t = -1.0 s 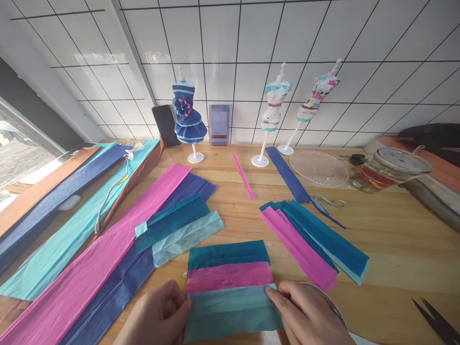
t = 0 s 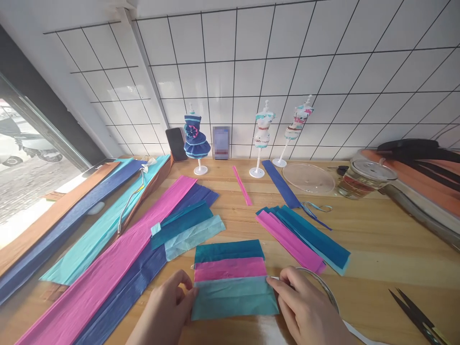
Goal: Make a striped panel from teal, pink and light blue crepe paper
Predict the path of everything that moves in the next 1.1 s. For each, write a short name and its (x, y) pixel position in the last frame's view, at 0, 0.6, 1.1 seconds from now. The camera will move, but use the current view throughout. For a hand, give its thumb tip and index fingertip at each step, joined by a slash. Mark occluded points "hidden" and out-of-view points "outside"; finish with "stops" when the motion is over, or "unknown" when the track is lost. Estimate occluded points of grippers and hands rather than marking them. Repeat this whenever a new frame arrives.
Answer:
left hand: (197, 285)/(192, 295) (230, 323)/(236, 294) outside/(236, 293)
right hand: (283, 291)/(268, 285) (282, 291)/(268, 286) (290, 278)/(280, 265)

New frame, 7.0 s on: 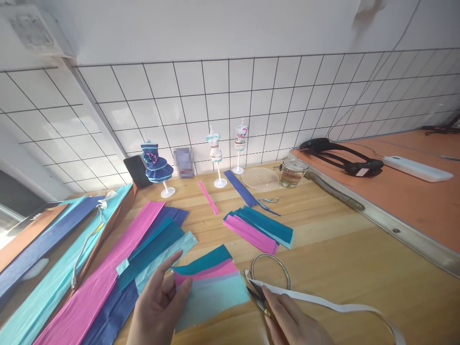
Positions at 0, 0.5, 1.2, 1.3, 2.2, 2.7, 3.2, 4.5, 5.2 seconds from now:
light blue crepe paper strip: (211, 298) (223, 290) (212, 273) (213, 274) (207, 295) (207, 296) (204, 296) (203, 300) (206, 290)
teal and pink crepe paper panel: (205, 267) (220, 257) (216, 255) (217, 255) (203, 263) (202, 265) (202, 265) (201, 267) (201, 260)
yellow and black thread snips: (262, 301) (266, 299) (261, 300) (258, 300) (250, 287) (249, 285) (247, 283) (248, 287) hidden
left hand: (194, 274)/(182, 251) (220, 259)/(215, 238) (200, 244)/(193, 233) (201, 247)/(194, 234) (190, 270)/(182, 247) (187, 277)/(182, 254) (187, 277)/(183, 257) (183, 278)/(181, 259) unknown
right hand: (273, 315)/(261, 285) (277, 317)/(267, 289) (271, 313)/(259, 286) (268, 311)/(257, 285) (260, 304)/(252, 282) (262, 301)/(252, 282) (258, 299)/(251, 278) (262, 315)/(247, 271) unknown

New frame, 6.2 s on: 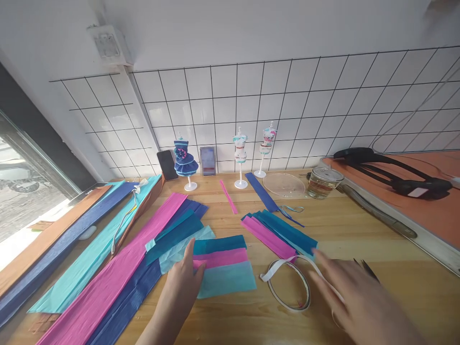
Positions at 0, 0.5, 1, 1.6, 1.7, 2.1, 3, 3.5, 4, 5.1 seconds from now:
roll of white double-sided tape: (288, 286) (288, 286) (288, 286) (286, 284) (287, 285) (281, 277) (288, 281) (299, 281) (280, 268) (270, 283)
left hand: (200, 261)/(193, 240) (196, 257)/(190, 241) (202, 262)/(207, 257) (211, 266)/(218, 264) (212, 267)/(220, 266) (221, 273)/(228, 275) (223, 278)/(230, 280) (223, 279)/(229, 280) (236, 284)/(234, 265) (237, 291)/(238, 303)
right hand: (306, 282)/(298, 257) (242, 282)/(231, 268) (245, 273)/(232, 264) (269, 275)/(258, 275) (275, 280)/(261, 279) (270, 285)/(274, 292) (281, 275)/(276, 289) (292, 277)/(290, 293) (274, 274)/(270, 284) (265, 295)/(256, 302)

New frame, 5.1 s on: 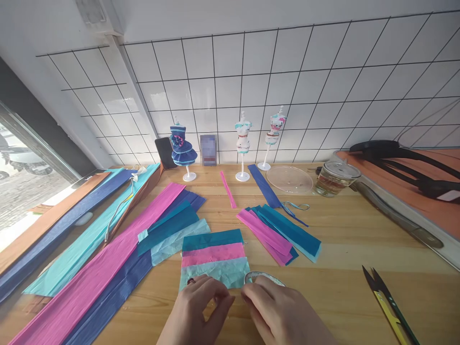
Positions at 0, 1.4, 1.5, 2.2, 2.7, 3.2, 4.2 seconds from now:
roll of white double-sided tape: (264, 287) (267, 277) stops
left hand: (227, 295)/(226, 308) (186, 292)/(171, 301) (187, 290)/(171, 299) (186, 290)/(171, 297) (184, 292)/(172, 299) (179, 294)/(168, 299) (177, 297)/(169, 298)
right hand: (257, 300)/(247, 307) (258, 281)/(257, 299) (260, 281)/(258, 299) (256, 272)/(267, 297) (254, 273)/(266, 298) stops

